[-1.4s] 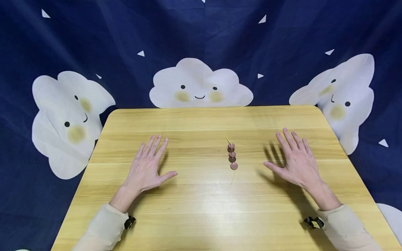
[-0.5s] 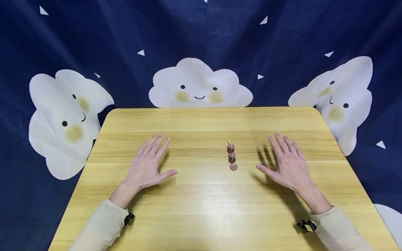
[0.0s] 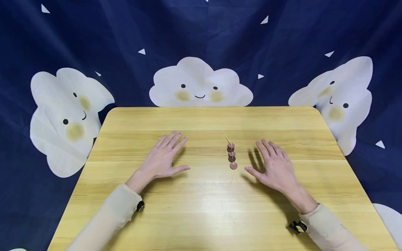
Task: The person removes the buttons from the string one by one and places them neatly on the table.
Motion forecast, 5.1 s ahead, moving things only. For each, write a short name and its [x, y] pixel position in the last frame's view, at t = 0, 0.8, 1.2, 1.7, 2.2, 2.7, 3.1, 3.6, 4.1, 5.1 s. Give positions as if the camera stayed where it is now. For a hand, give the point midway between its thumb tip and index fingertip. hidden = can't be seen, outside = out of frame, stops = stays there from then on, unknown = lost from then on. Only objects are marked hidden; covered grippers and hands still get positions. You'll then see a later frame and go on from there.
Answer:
yellow string with buttons: [232, 157] [232, 157] [232, 157] [232, 157] [231, 156] [232, 156] [233, 156] [232, 155] [233, 153] [221, 149]
pink button: [231, 145] [231, 145] [231, 145] [231, 145] [231, 145] [231, 146] [229, 147] [226, 148] [223, 148] [211, 148]
dark brown button: [231, 149] [231, 149] [231, 149] [231, 149] [231, 149] [230, 149] [230, 150] [227, 150] [227, 151] [215, 148]
pink button: [231, 154] [231, 154] [231, 154] [231, 154] [231, 154] [232, 154] [232, 154] [231, 154] [231, 153] [220, 149]
left hand: [186, 152] [210, 150] [217, 147] [224, 146] [229, 147] [232, 149] [233, 151] [227, 151] [224, 150] [212, 149]
right hand: [252, 156] [237, 160] [233, 160] [231, 162] [231, 161] [234, 162] [237, 163] [240, 162] [240, 158] [229, 149]

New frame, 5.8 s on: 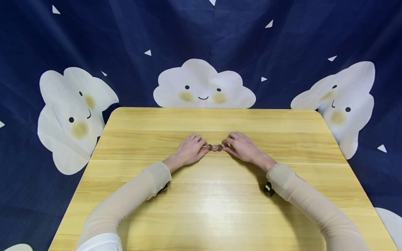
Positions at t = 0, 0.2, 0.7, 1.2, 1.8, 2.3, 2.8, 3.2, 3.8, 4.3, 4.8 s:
yellow string with buttons: [216, 148] [215, 147] [214, 147] [212, 147] [209, 147] stops
pink button: [206, 147] [204, 147] [204, 147] [204, 147] [204, 147] [205, 147] [205, 148] [204, 147] [201, 147] [197, 147] [191, 147]
left hand: [206, 149] [205, 148] [204, 148] [204, 149] [204, 149] [204, 150] [204, 150] [203, 150] [200, 150] [196, 149] [191, 149]
right hand: [222, 146] [221, 146] [220, 147] [213, 147] [208, 148] stops

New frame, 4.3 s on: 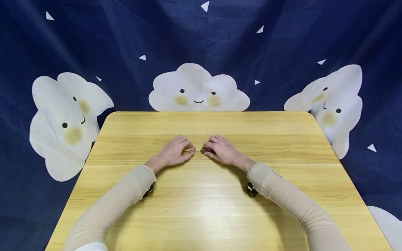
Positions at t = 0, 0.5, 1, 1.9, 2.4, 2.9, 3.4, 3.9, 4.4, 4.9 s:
pink button: [192, 150] [187, 150] [181, 148] [176, 132] [176, 129] stops
left hand: [192, 152] [186, 152] [180, 149] [175, 133] [174, 130] [172, 130] [172, 130] [176, 133] [186, 142] [196, 151]

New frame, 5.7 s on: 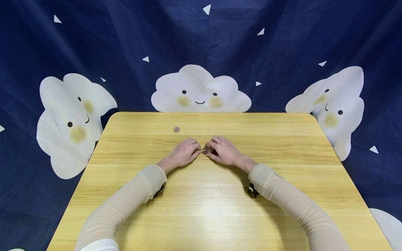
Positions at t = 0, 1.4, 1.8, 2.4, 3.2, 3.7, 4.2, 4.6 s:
dark brown button: [205, 151] [204, 151] [204, 151] [204, 151] [201, 150] [196, 149] [190, 148] [187, 147]
left hand: [199, 153] [200, 153] [203, 152] [204, 152] [201, 151] [196, 151] [190, 150] [187, 149]

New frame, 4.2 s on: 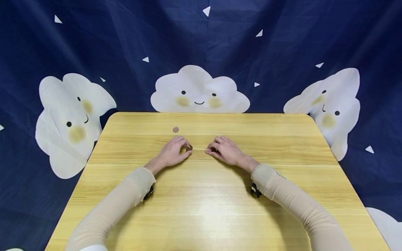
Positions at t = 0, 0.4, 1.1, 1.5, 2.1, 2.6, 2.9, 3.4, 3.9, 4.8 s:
dark brown button: [190, 148] [186, 147] [179, 145] [175, 140] stops
left hand: [189, 150] [186, 149] [179, 147] [174, 141] [175, 139] [177, 136] [177, 135] [176, 136] [175, 137] [194, 144]

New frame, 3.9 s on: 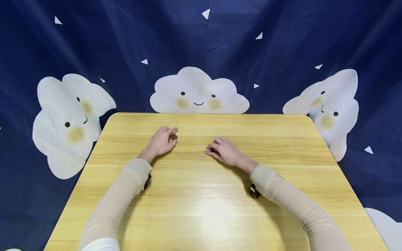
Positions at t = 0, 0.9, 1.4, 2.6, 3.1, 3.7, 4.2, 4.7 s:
yellow string with buttons: [203, 151] [204, 151] [205, 150] [209, 150] [210, 150] stops
left hand: [174, 138] [192, 144] [199, 150] [201, 152] [201, 153] [204, 152] stops

